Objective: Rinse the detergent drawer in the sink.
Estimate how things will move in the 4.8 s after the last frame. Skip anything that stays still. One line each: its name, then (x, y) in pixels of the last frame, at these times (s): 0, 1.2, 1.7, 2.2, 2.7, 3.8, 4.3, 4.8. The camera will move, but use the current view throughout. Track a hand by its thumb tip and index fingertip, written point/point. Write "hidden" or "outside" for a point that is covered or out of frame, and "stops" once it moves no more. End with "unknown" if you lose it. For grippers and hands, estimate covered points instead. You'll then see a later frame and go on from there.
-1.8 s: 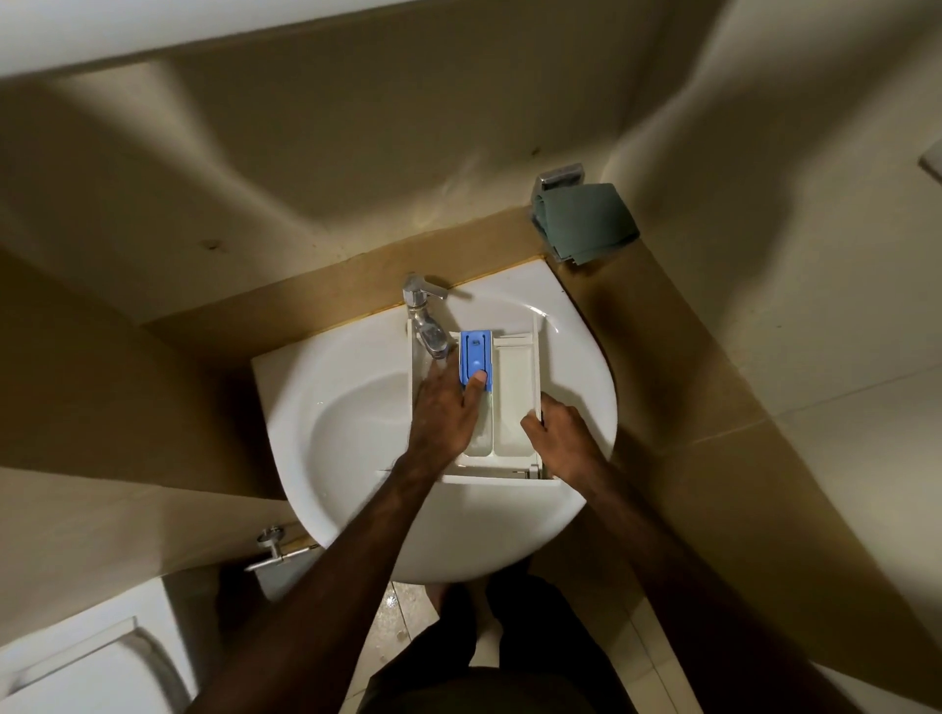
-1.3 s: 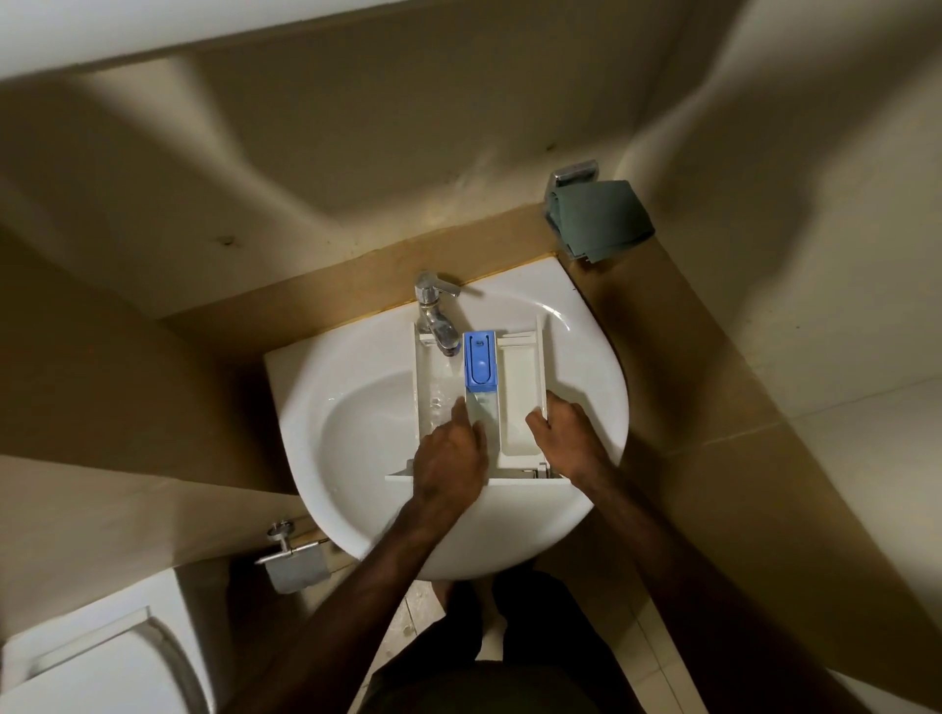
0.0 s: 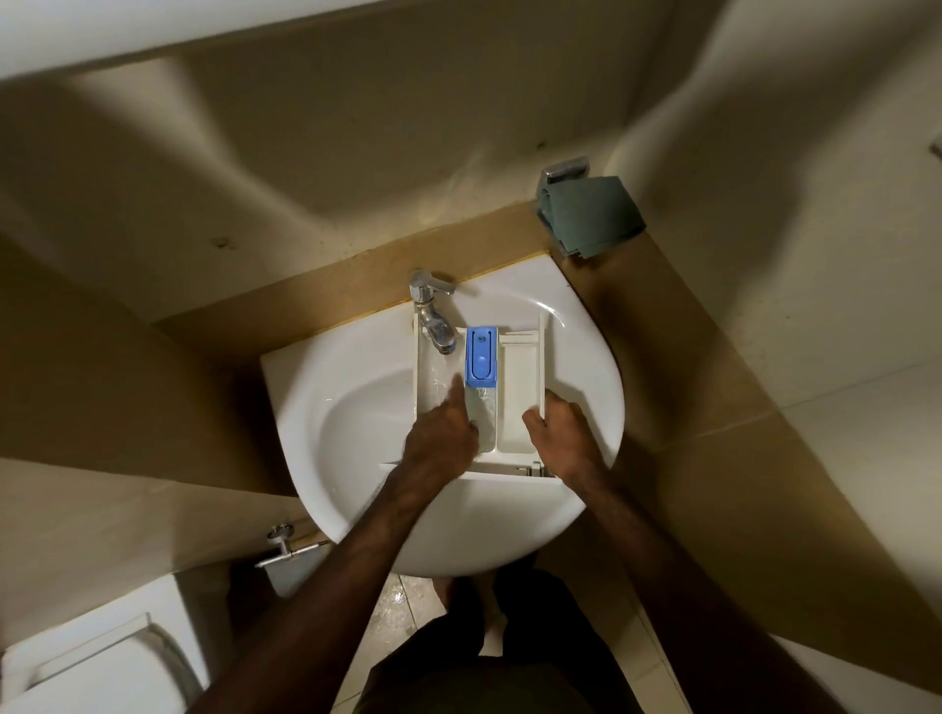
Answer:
white detergent drawer with blue insert: (480, 402) (505, 404) (511, 407) (510, 412) (515, 412) stops
left hand: (473, 419)/(460, 372) (436, 429)/(445, 422) (428, 400)/(437, 380) (437, 360)/(453, 386) (442, 372)/(442, 376) (445, 388)/(450, 377) (451, 400)/(444, 395) (451, 433)/(456, 412)
right hand: (528, 411)/(530, 416) (524, 431)/(548, 432) (546, 341)/(564, 348) (534, 357)/(558, 358) (539, 364)/(570, 359) (545, 362)/(576, 358) (534, 364)/(566, 360) (546, 366)/(575, 366)

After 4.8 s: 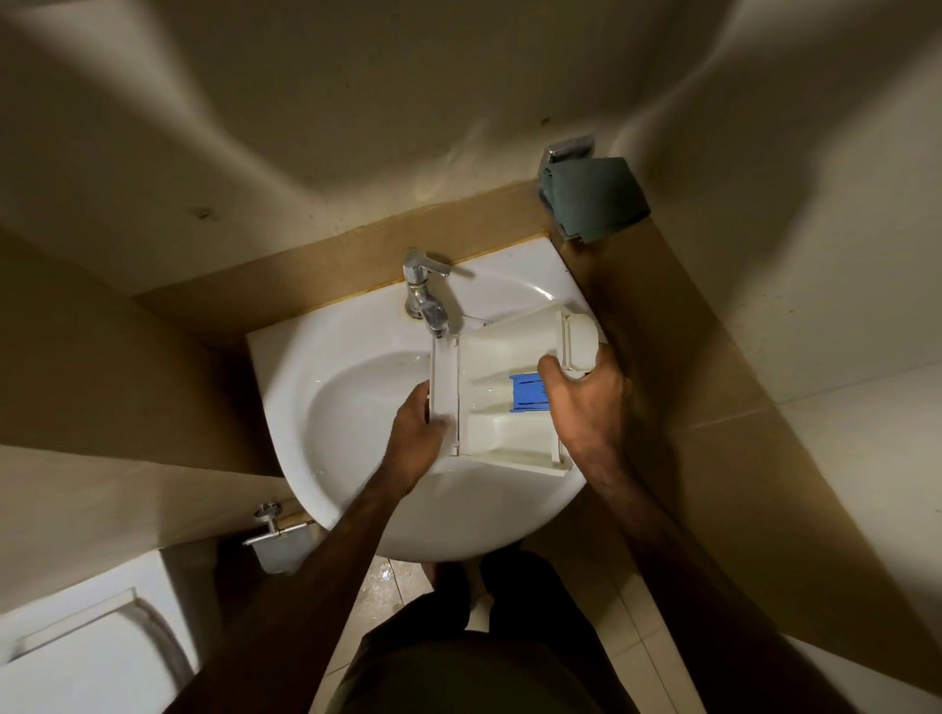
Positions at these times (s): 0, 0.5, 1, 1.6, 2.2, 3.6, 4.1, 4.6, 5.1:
white detergent drawer with blue insert: (506, 392) (516, 380) (520, 354) (510, 350) (516, 365) (443, 406) (429, 397) stops
left hand: (442, 418)/(448, 397) (446, 389)/(447, 399) (452, 330)/(443, 361) (460, 330)/(455, 330) (429, 361)/(441, 361) (390, 384)/(388, 369) (401, 381)/(360, 362) (397, 385)/(353, 354) (398, 385)/(352, 354)
right hand: (542, 354)/(571, 354) (553, 348)/(587, 344) (555, 328)/(586, 336) (529, 389)/(526, 329) (520, 374)/(548, 331) (484, 357)/(484, 369) (457, 342)/(470, 308) (471, 339)/(486, 307) (460, 361)/(476, 319)

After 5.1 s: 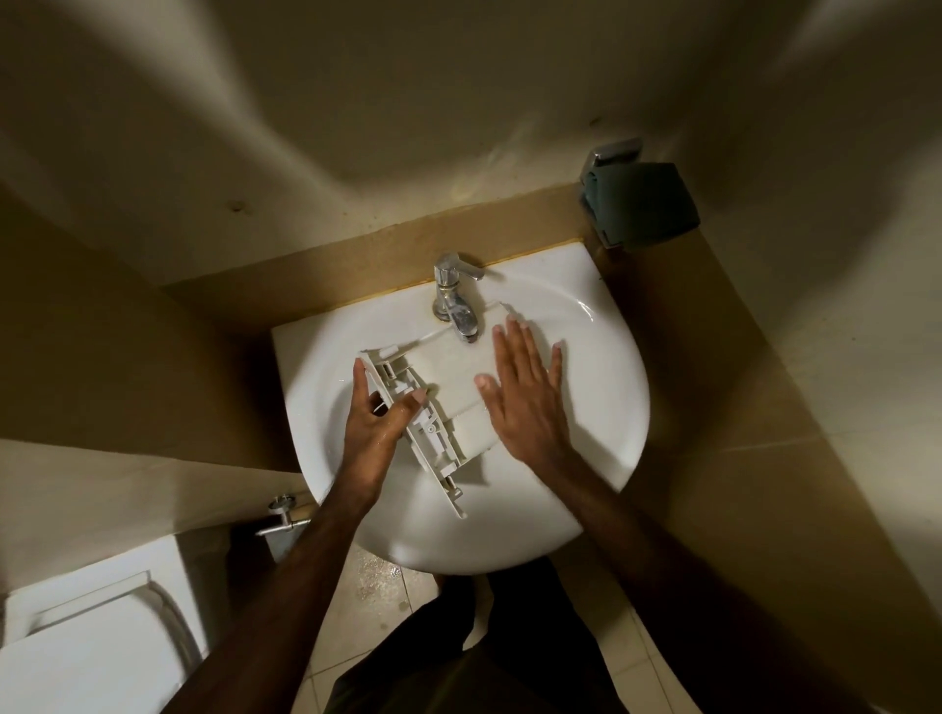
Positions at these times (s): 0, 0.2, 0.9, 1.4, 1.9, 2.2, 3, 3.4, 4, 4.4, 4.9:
white detergent drawer with blue insert: (456, 400) (446, 397) (451, 393) (451, 389) (450, 389) (455, 386) (461, 408) (444, 430) (457, 445) (522, 396) (567, 363)
left hand: (423, 391)/(377, 355) (421, 391)/(369, 356) (412, 388)/(365, 354) (411, 390)/(369, 358) (410, 389)/(378, 360) (426, 389)/(382, 357) (415, 413)/(380, 383) (403, 412)/(360, 394) (367, 368)/(380, 387) (403, 272)/(415, 247) (432, 300)/(452, 302)
right hand: (488, 368)/(505, 325) (477, 362)/(494, 322) (449, 402)/(438, 357) (500, 415)/(520, 372) (479, 411)/(504, 365) (497, 388)/(541, 362) (546, 378)/(523, 395) (505, 414)/(534, 392) (483, 438)/(486, 403) (554, 371)/(547, 380) (652, 307)/(626, 328)

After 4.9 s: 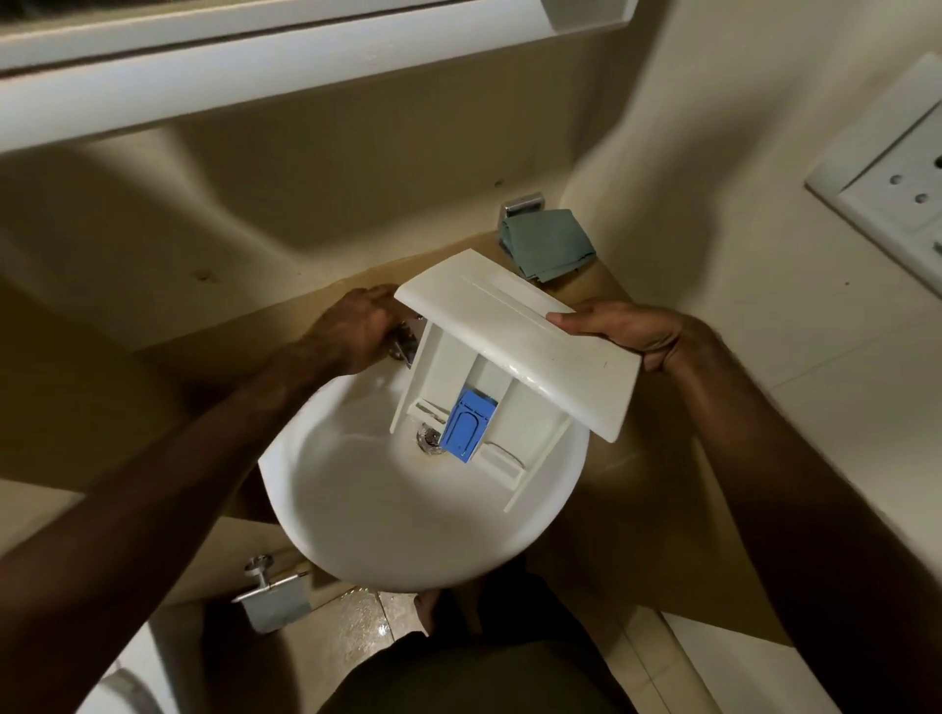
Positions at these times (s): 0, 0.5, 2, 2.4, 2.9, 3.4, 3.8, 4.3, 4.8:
white detergent drawer with blue insert: (497, 375) (474, 374) (420, 361) (414, 331) (438, 398) (422, 339) (423, 358) (434, 393) (429, 384)
left hand: (383, 338)/(400, 338) (396, 366)/(413, 339) (393, 342)/(390, 349) (387, 321)/(377, 335) (414, 391)/(403, 389) (403, 363)/(388, 358) (408, 367)/(388, 363) (417, 399)/(403, 393) (409, 397)/(397, 393)
right hand: (556, 320)/(542, 340) (515, 305)/(506, 325) (474, 339)/(460, 336) (475, 321)/(489, 340) (493, 380)/(479, 369) (493, 336)/(484, 327) (485, 351)/(476, 334) (487, 381)/(476, 361) (487, 375)/(479, 359)

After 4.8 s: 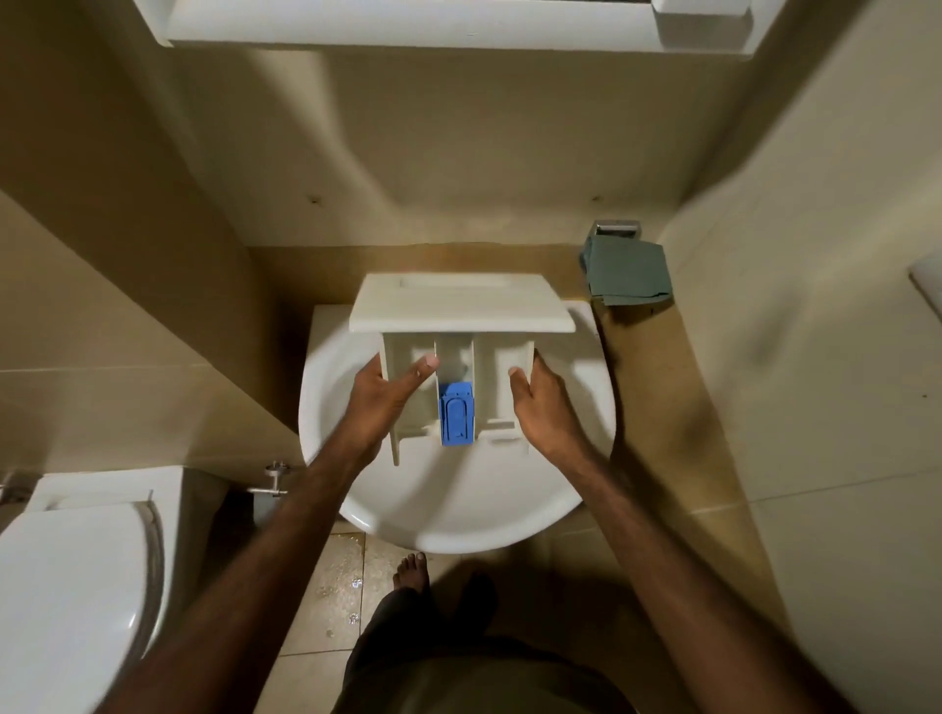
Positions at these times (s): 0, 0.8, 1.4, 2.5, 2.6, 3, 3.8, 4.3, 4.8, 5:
white detergent drawer with blue insert: (459, 356) (457, 364) (457, 365) (452, 346) (450, 378) (453, 294) (449, 375) (437, 372) (428, 364) (427, 366)
left hand: (434, 357)/(428, 352) (433, 362)/(431, 354) (435, 361)/(430, 351) (427, 350)/(422, 341) (427, 373)/(422, 365) (424, 299)/(417, 288) (426, 366)/(424, 353) (417, 355)/(403, 333) (398, 364)/(382, 335) (399, 366)/(384, 337)
right hand: (516, 370)/(517, 355) (511, 375)/(511, 358) (512, 376)/(512, 362) (509, 367)/(514, 348) (506, 387)/(506, 370) (515, 321)/(514, 318) (506, 381)/(504, 366) (489, 387)/(488, 362) (642, 263)/(650, 229) (638, 266)/(632, 235)

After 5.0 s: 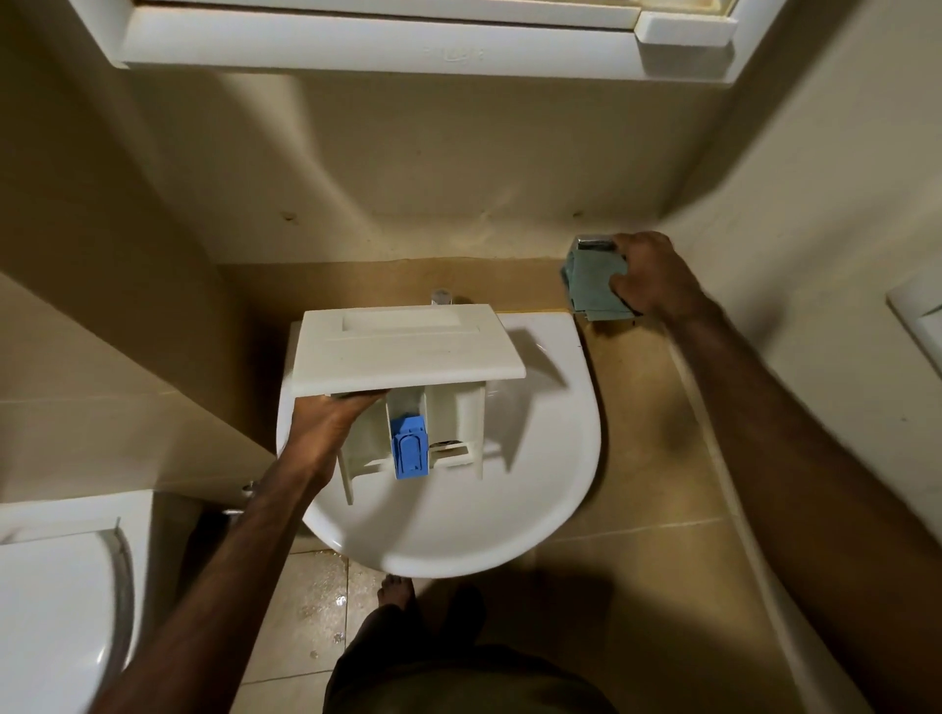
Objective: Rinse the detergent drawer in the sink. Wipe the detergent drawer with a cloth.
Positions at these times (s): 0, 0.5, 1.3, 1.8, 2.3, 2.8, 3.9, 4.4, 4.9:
white detergent drawer with blue insert: (411, 387) (416, 386) (437, 371) (441, 360) (432, 363) (446, 352) (444, 366) (450, 356) (455, 349)
green folded cloth: (601, 283) (618, 246) (444, 378) (396, 385) (565, 299) (404, 364) (463, 316) (415, 312) (370, 308)
left hand: (382, 389)/(365, 359) (374, 408)/(369, 383) (401, 415)/(394, 389) (401, 417)/(381, 417) (391, 406)/(384, 386) (406, 379)/(396, 366) (400, 390)/(394, 381) unknown
right hand: (620, 281)/(613, 249) (632, 241)/(631, 221) (475, 410)/(456, 377) (417, 435)/(383, 402) (599, 338)/(586, 298) (404, 422)/(383, 385) (504, 333)/(470, 311) unknown

